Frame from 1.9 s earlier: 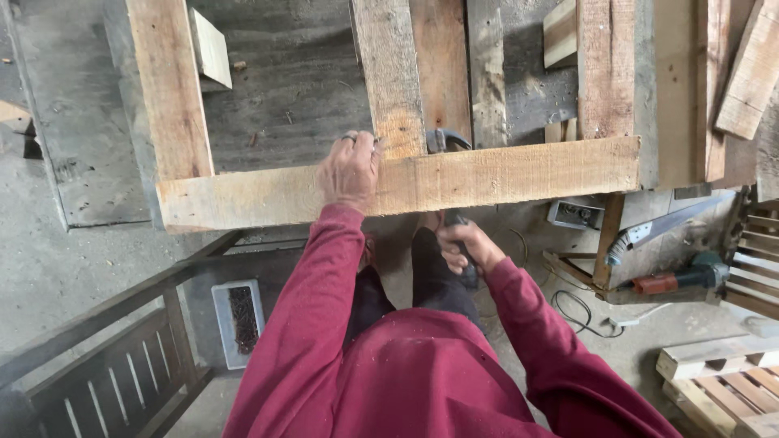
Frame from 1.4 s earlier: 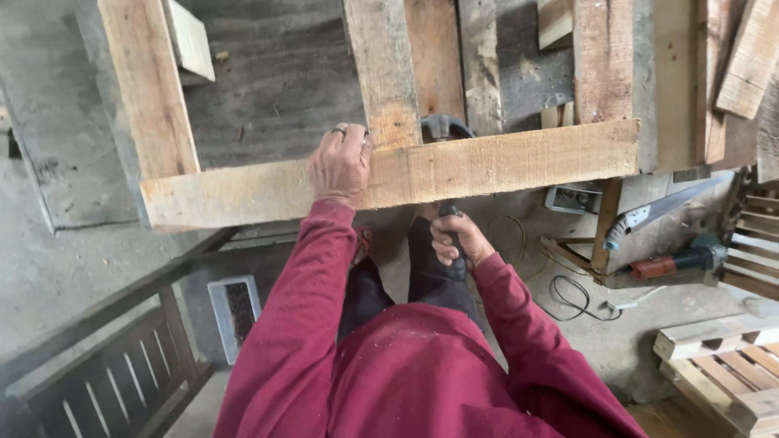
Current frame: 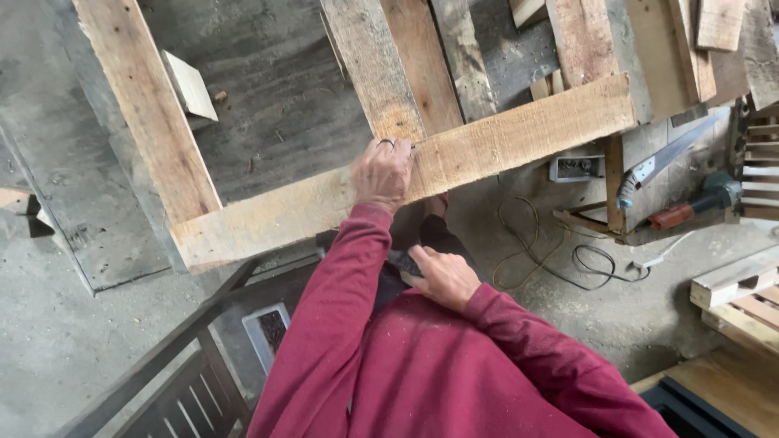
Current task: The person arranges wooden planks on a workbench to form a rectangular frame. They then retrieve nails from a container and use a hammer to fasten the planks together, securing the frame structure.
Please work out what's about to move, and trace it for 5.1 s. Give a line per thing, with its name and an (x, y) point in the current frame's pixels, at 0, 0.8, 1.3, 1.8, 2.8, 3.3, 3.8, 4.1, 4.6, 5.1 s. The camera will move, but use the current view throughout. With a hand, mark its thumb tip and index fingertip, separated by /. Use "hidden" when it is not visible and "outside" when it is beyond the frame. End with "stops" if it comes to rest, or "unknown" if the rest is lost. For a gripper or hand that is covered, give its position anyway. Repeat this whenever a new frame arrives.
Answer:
claw hammer with black grip: (399, 260) (435, 187) outside outside (449, 126) (494, 204) (484, 208) (471, 221) (464, 228) (467, 241)
handful of nails: hidden hidden hidden hidden hidden hidden (404, 166) (405, 178) (411, 183) (421, 178)
left hand: (415, 150)/(405, 152) (402, 162)/(400, 144) (410, 143)/(405, 142) (408, 151)/(405, 135) (403, 134)/(396, 136) (370, 129)/(374, 132) (414, 165)/(420, 161) (406, 154)/(414, 164) (417, 159)/(426, 164) (433, 181)/(437, 169)
right hand: (409, 277)/(421, 258) (463, 230)/(466, 203) (309, 1)/outside outside (457, 172)/(456, 152) (497, 242)/(500, 241) (490, 254)/(489, 244) (459, 260)/(466, 262) (449, 260)/(454, 263) (452, 275)/(456, 281)

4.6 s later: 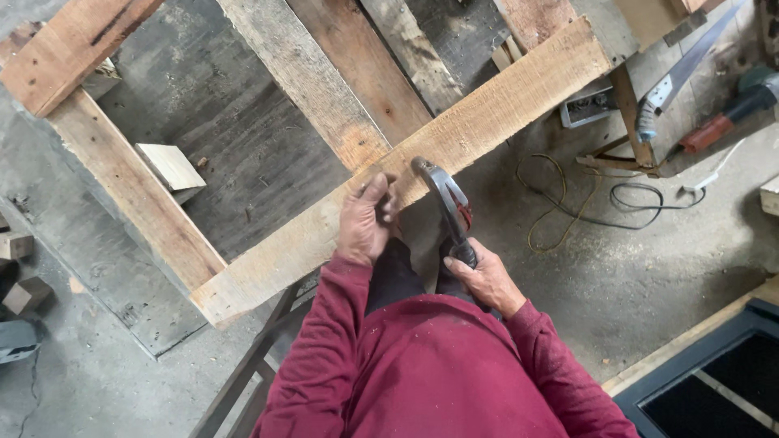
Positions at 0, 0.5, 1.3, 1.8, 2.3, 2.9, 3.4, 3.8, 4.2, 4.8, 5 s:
claw hammer with black grip: (455, 224) (462, 235) (457, 240) (530, 233) (512, 216) (481, 233) (446, 197) (449, 173) outside outside outside
reddish-brown plank with dark streak: (79, 46) (79, 46) (79, 46) (79, 46) (79, 46) (79, 46) (79, 46) (79, 46) (79, 46) outside outside
handful of nails: (382, 202) (392, 192) (392, 197) (352, 171) (343, 174) (341, 189) (338, 160) (352, 141) (411, 58) outside outside
left hand: (380, 177)/(391, 179) (406, 192)/(405, 179) (403, 197)/(406, 184) (359, 165)/(362, 157) (352, 169)/(355, 167) (352, 170)/(352, 174) (350, 154)/(358, 155) (349, 134)/(354, 114) (393, 30)/(399, 22) outside outside
right hand: (447, 261)/(455, 261) (455, 275)/(462, 278) (461, 285)/(464, 292) (505, 276)/(492, 280) (500, 262)/(500, 277) (475, 282)/(477, 286) (458, 246)/(465, 262) (485, 194)/(496, 194) (501, 11)/outside outside outside

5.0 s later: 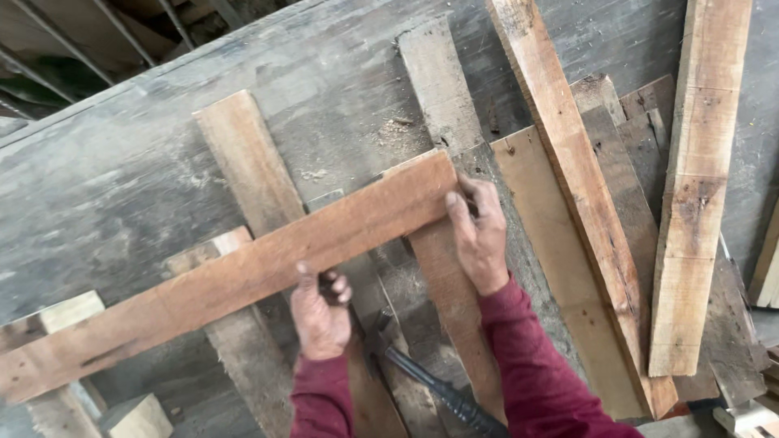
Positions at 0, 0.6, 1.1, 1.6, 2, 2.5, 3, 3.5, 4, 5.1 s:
claw hammer with black grip: (426, 378) (426, 378) (426, 378) (426, 378) (426, 378) (426, 378) (426, 378) (426, 378) (418, 386) (412, 388)
reddish-brown plank with dark streak: (243, 277) (264, 245) (262, 250) (248, 249) (271, 233) (268, 235) (267, 240) (239, 254) (211, 262) (211, 262)
handful of nails: (329, 288) (310, 276) (357, 256) hidden hidden hidden hidden (359, 188) (362, 309) (346, 433)
left hand: (303, 268)/(321, 268) (274, 253)/(289, 247) (389, 237)/(367, 212) (427, 222)/(393, 167) (427, 224)/(400, 155) (435, 218)/(408, 161) (436, 213)/(408, 153) (381, 171)/(383, 181) (342, 296)/(358, 269) (333, 416)/(338, 412)
right hand: (452, 194)/(455, 175) (446, 212)/(447, 189) (465, 264)/(450, 247) (470, 237)/(493, 201) (442, 195)/(460, 167) (448, 192)/(462, 171) (448, 193)/(459, 168) (451, 192)/(459, 168) (444, 426)/(448, 381) (416, 416)/(412, 410)

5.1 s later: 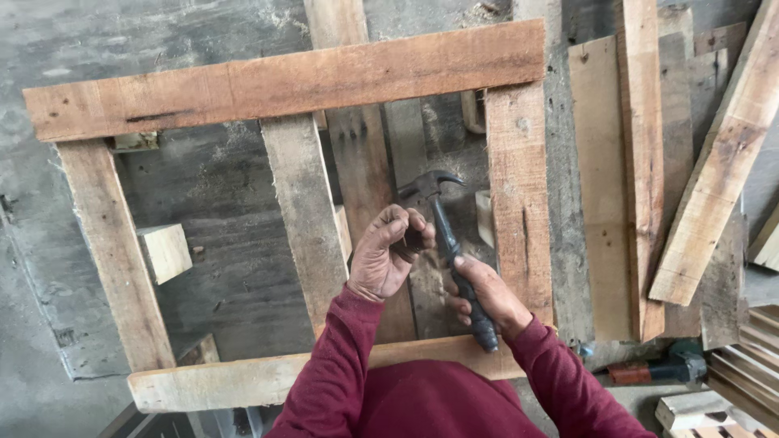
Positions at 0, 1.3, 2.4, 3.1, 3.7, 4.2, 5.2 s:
claw hammer with black grip: (450, 249) (565, 145) outside outside (554, 123) (432, 223) (197, 205)
reddish-brown plank with dark streak: (286, 83) (330, 81) (295, 75) (290, 71) (262, 89) (262, 89) (208, 98)
handful of nails: (408, 241) (521, 45) (467, 3) (458, 6) (450, 59) (354, 213) outside
left hand: (400, 222)/(402, 223) (530, 42)/(535, 34) outside outside (432, 19)/(458, 11) (336, 195)/(340, 174) outside/(17, 103)
right hand: (456, 264)/(447, 267) (568, 173)/(559, 164) (765, 153)/(730, 116) (671, 134)/(644, 137) (551, 157)/(544, 169) (419, 283)/(428, 277) (164, 220)/(176, 229)

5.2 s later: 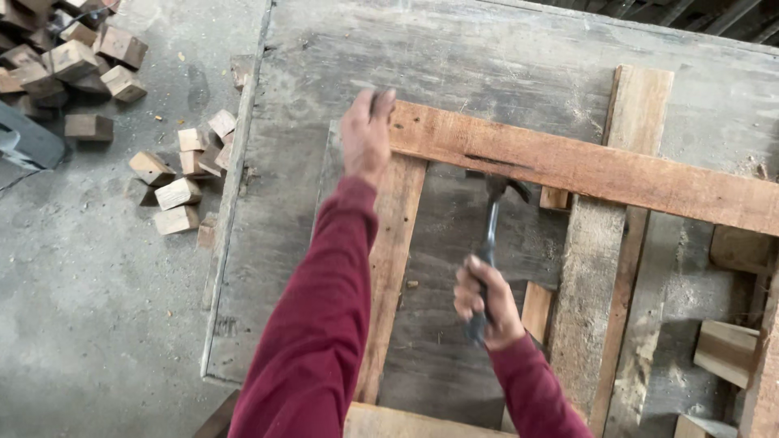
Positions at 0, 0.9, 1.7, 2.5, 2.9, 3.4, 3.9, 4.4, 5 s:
claw hammer with black grip: (488, 249) (448, 223) (470, 263) (449, 211) (452, 205) (460, 187) (471, 168) (460, 206) (477, 217)
reddish-brown plank with dark streak: (590, 169) (539, 138) (537, 152) (527, 143) (548, 148) (558, 151) (544, 141) (548, 147) (529, 145)
handful of nails: (375, 105) (376, 80) (366, 102) (359, 99) (371, 104) (379, 113) (377, 113) (359, 117) hidden
left hand: (389, 92)/(391, 108) (395, 81)/(386, 86) (386, 107)/(384, 104) (382, 96)/(379, 92) (378, 98)/(374, 94) (391, 107)/(385, 99) (390, 105)/(385, 96) (370, 104)/(374, 101) (383, 102)/(389, 112)
right hand: (473, 257)/(476, 268) (435, 255)/(436, 260) (451, 307)/(463, 304) (441, 247)/(445, 252) (450, 241)/(453, 246) (459, 227)/(462, 227) (458, 205)/(460, 210) (461, 241)/(461, 252) (469, 253)/(469, 258)

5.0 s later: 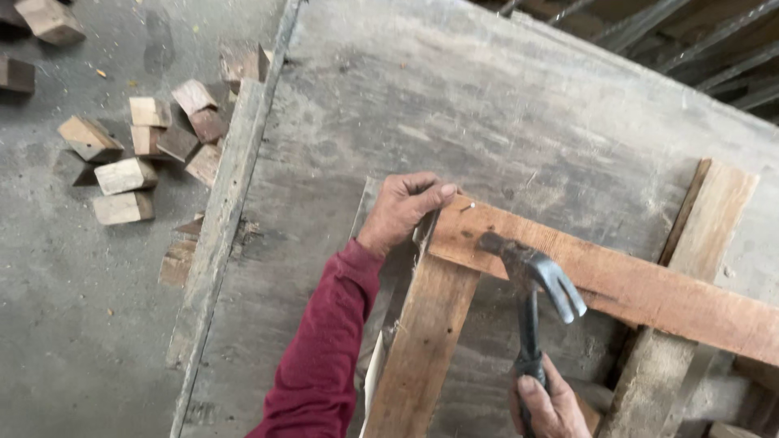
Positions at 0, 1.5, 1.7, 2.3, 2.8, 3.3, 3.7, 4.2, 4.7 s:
claw hammer with black grip: (529, 328) (702, 312) outside (685, 316) outside (584, 307) (581, 365) outside (696, 410)
reddish-brown plank with dark streak: (633, 288) (647, 288) (643, 297) (684, 307) (662, 294) (686, 295) stops
handful of nails: hidden hidden hidden hidden hidden (385, 235) (391, 331) (523, 397) hidden
left hand: (450, 192)/(452, 200) (446, 191)/(451, 202) (449, 196)/(452, 206) (440, 186)/(456, 200) (442, 178)/(458, 190) (378, 220)/(386, 217) (387, 305)/(398, 280) (529, 373)/(536, 371) (539, 380)/(543, 376)
right hand: (522, 381)/(513, 375) (696, 398)/(649, 354) (660, 384)/(623, 352) (564, 338)/(554, 333) (648, 363)/(611, 355) (552, 360)/(540, 356) (575, 422)/(556, 411) outside outside

